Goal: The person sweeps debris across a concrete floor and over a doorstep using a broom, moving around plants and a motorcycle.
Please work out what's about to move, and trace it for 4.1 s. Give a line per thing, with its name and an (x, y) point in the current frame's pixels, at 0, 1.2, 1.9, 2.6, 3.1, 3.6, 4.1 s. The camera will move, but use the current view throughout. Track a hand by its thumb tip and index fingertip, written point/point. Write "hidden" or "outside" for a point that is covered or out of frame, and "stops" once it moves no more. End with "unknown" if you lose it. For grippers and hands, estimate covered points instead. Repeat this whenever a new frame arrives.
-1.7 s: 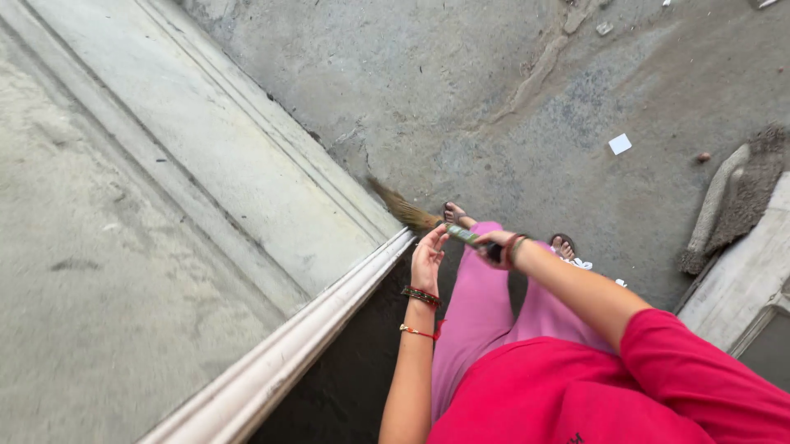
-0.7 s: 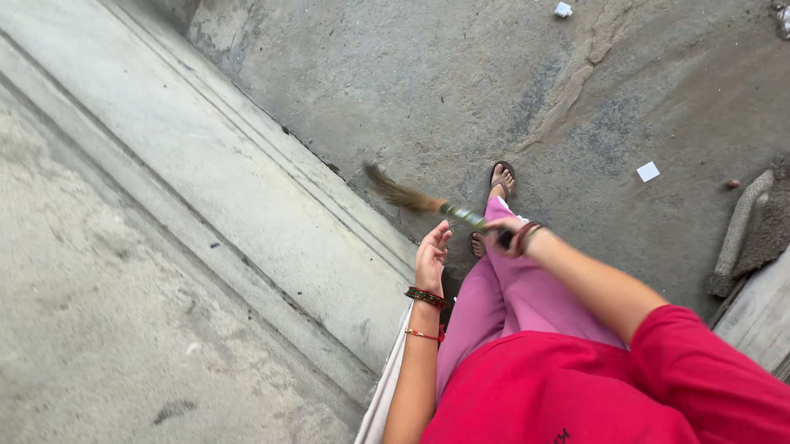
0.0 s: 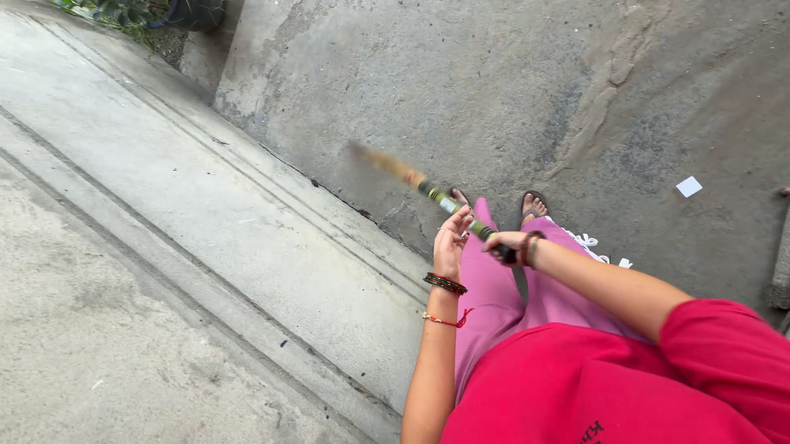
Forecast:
grass broom with green handle: (427, 187) (450, 76) (707, 160) outside (547, 162) outside (621, 214)
left hand: (458, 236)/(466, 210) (417, 69)/(439, 55) outside/(625, 19) outside outside outside outside
right hand: (481, 249)/(488, 247) (485, 103)/(475, 112) (567, 225)/(556, 214) (561, 7)/(557, 14) (493, 158)/(482, 161) outside (546, 167)/(540, 170)

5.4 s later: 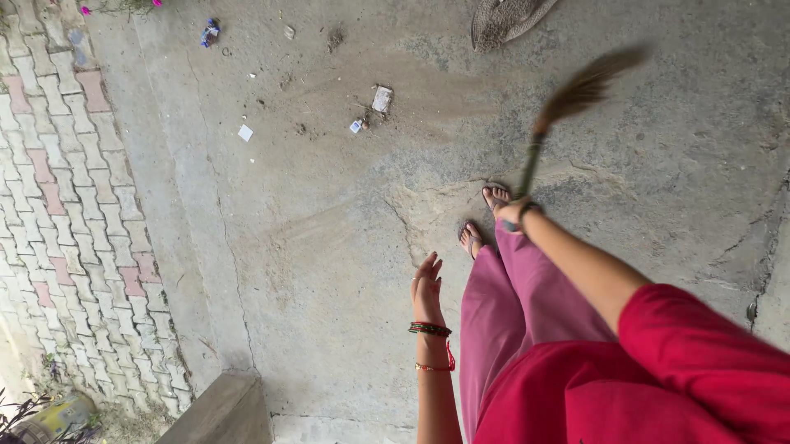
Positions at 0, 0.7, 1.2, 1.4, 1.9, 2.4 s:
grass broom with green handle: (539, 136) (598, 149) (422, 153) (530, 135) (445, 198) (495, 211)
left hand: (427, 276)/(433, 256) (434, 280)/(437, 251) (437, 274)/(440, 246) (437, 277)/(440, 250) (433, 297)/(437, 272) (519, 242)/(529, 229)
right hand: (507, 220)/(511, 210) (608, 210)/(611, 213) (533, 199)/(520, 195) (627, 211)/(616, 199) (475, 262)/(486, 242) (586, 294)/(572, 294)

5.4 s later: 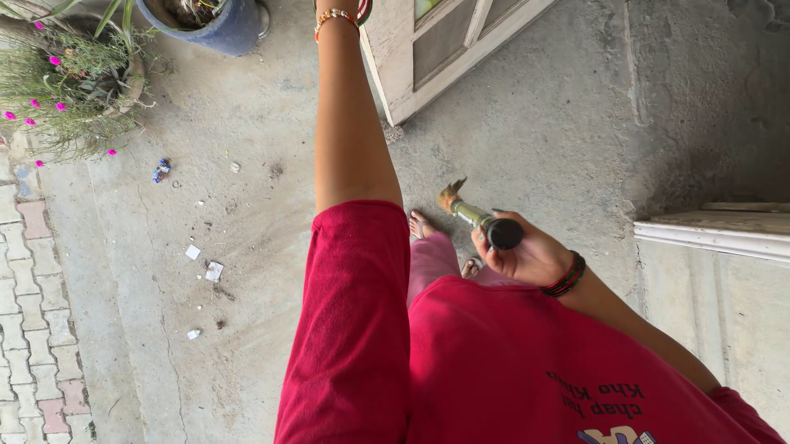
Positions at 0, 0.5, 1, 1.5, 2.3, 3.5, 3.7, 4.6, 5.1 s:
grass broom with green handle: (467, 212) (518, 297) (487, 312) (385, 222) (331, 127) (454, 153) (419, 143) (359, 111) (424, 41)
white screen door: hidden hidden (502, 110) (483, 52) (524, 47) (558, 102) stops
right hand: (499, 213)/(477, 228) (523, 305)/(508, 315) (499, 316)/(488, 326) (420, 243)/(398, 251) (356, 187)/(347, 190) (438, 200)/(435, 202) (405, 195)/(410, 196) (422, 172)/(421, 164) (418, 118)/(422, 119)

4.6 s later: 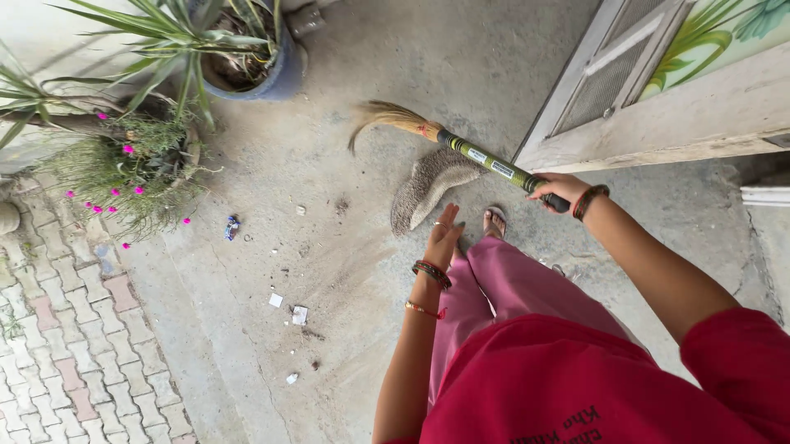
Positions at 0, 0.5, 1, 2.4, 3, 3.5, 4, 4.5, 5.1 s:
grass broom with green handle: (447, 138) (516, 52) (558, 17) (399, 128) (390, 137) (412, 133) (463, 140) (389, 207) (488, 225)
left hand: (459, 227)/(450, 203) (455, 172)/(454, 154) (427, 131)/(426, 120) (381, 202)/(376, 191) (378, 241)/(377, 228) (368, 235)/(365, 221) (397, 241)/(394, 228) (450, 303)/(442, 288) (463, 339)/(454, 326)
right hand: (532, 192)/(525, 181) (519, 135)/(520, 135) (544, 57)/(549, 61) (441, 187)/(444, 166) (495, 176)/(480, 143) (537, 167)/(520, 136) (554, 166)/(544, 168) (429, 228)/(424, 218) (510, 239)/(514, 242)

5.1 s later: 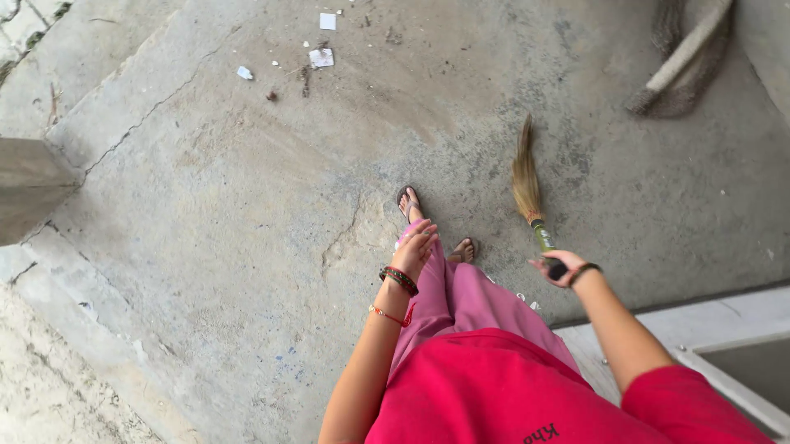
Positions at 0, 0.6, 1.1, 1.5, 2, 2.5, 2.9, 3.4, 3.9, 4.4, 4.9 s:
grass broom with green handle: (537, 223) (465, 80) (435, 93) (471, 15) (467, 29) outside outside outside outside (500, 29) outside
left hand: (424, 236)/(428, 223) (397, 167)/(401, 158) (384, 175)/(386, 166) (447, 97)/(448, 89) (411, 60)/(414, 55) outside outside outside outside (498, 24)/(481, 37) outside
right hand: (532, 248)/(525, 253) (524, 179)/(517, 179) (421, 139)/(424, 140) (565, 104)/(553, 111) (449, 71)/(452, 75) outside outside outside outside outside outside

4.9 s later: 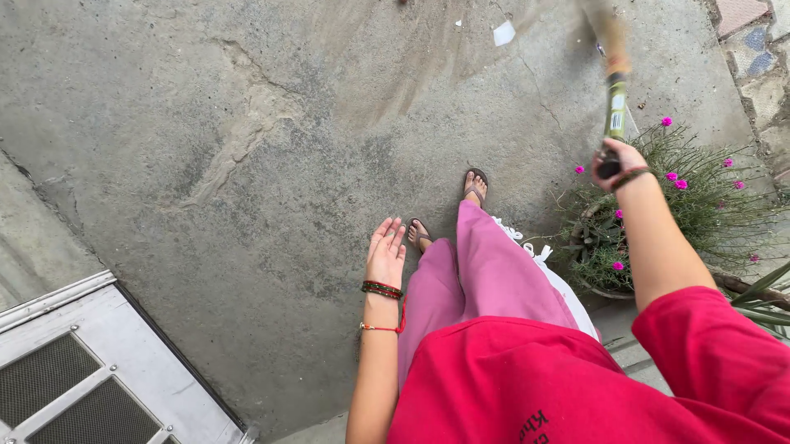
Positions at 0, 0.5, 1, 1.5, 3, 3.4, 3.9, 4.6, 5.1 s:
grass broom with green handle: (616, 81) (374, 172) (546, 62) (342, 135) (347, 85) outside (263, 82) outside outside
left hand: (388, 237)/(388, 222) (390, 235)/(388, 218) (351, 246)/(351, 228) (311, 244)/(306, 225) (246, 136)/(241, 116) (227, 125)/(218, 107) (217, 108)/(212, 88) (186, 24)/(182, 2) outside
right hand: (595, 143)/(592, 151) (439, 217)/(446, 217) (561, 100)/(555, 114) (408, 206)/(413, 208) (401, 109)/(397, 121) (375, 87)/(383, 89) (311, 103)/(313, 111) (306, 33)/(312, 33) outside/(338, 4)

